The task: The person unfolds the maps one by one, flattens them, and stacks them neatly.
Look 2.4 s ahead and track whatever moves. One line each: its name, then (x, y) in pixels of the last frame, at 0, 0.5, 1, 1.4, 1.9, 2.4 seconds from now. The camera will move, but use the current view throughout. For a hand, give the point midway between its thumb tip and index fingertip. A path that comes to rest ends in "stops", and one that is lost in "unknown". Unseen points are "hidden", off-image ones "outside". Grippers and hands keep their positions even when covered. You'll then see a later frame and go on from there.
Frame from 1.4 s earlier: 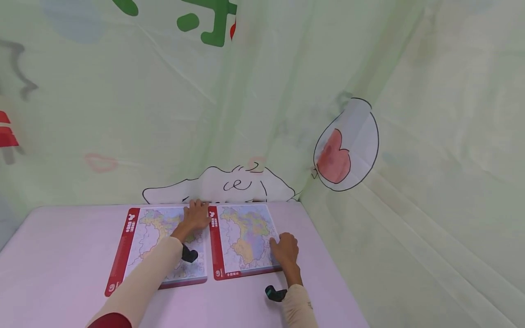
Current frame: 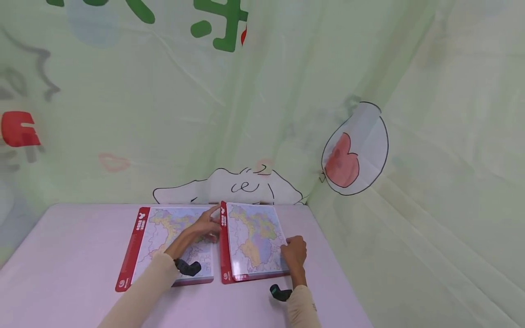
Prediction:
red-edged folding map of China: (253, 241) (257, 239) (255, 240) (247, 234) (236, 231) (233, 228)
left hand: (234, 217) (238, 223) (235, 225) (225, 221) (209, 216) (191, 216)
right hand: (299, 242) (301, 244) (299, 245) (291, 239) (285, 230) (288, 227)

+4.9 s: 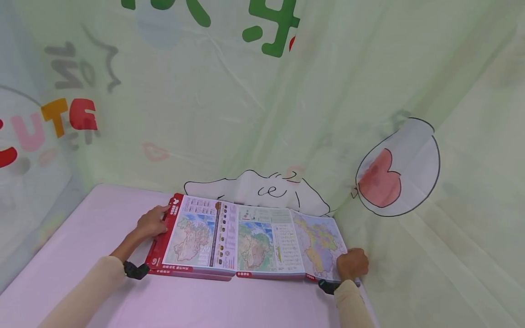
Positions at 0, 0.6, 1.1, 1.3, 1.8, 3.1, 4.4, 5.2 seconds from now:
left hand: (180, 218) (179, 219) (181, 203) (183, 204) (183, 204) (179, 212) (175, 216) (161, 251)
right hand: (362, 255) (359, 257) (320, 224) (288, 223) (259, 239) (258, 241) (259, 241) (262, 244)

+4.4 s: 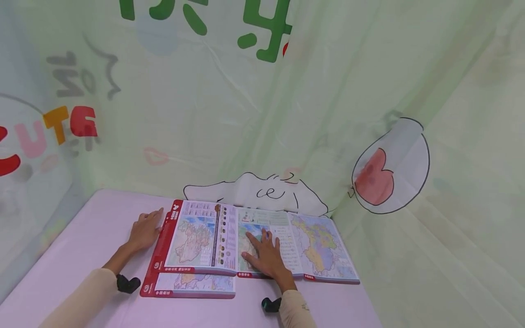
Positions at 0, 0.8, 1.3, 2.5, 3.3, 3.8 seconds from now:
left hand: (175, 219) (162, 253) (161, 259) (162, 268) stops
right hand: (258, 241) (261, 244) (249, 274) (252, 276) (246, 278) (246, 273)

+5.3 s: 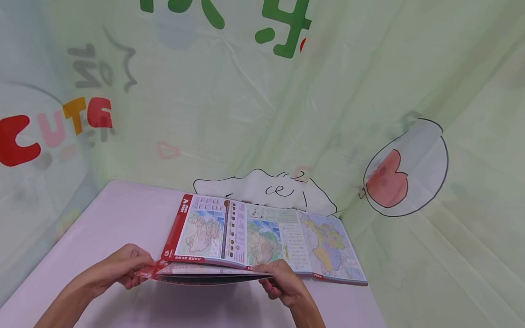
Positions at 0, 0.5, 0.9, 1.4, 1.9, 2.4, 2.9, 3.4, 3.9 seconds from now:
red-edged folding map of China: (209, 271) (210, 272) (218, 245) (226, 229) (229, 225) (238, 225) (254, 227) (260, 231) (265, 239)
left hand: (167, 266) (170, 265) (189, 241) (204, 223) (206, 219) (198, 220) (192, 222) (188, 222) (187, 224)
right hand: (268, 274) (270, 268) (273, 248) (275, 232) (278, 228) (297, 226) (336, 229) (363, 236) (367, 245)

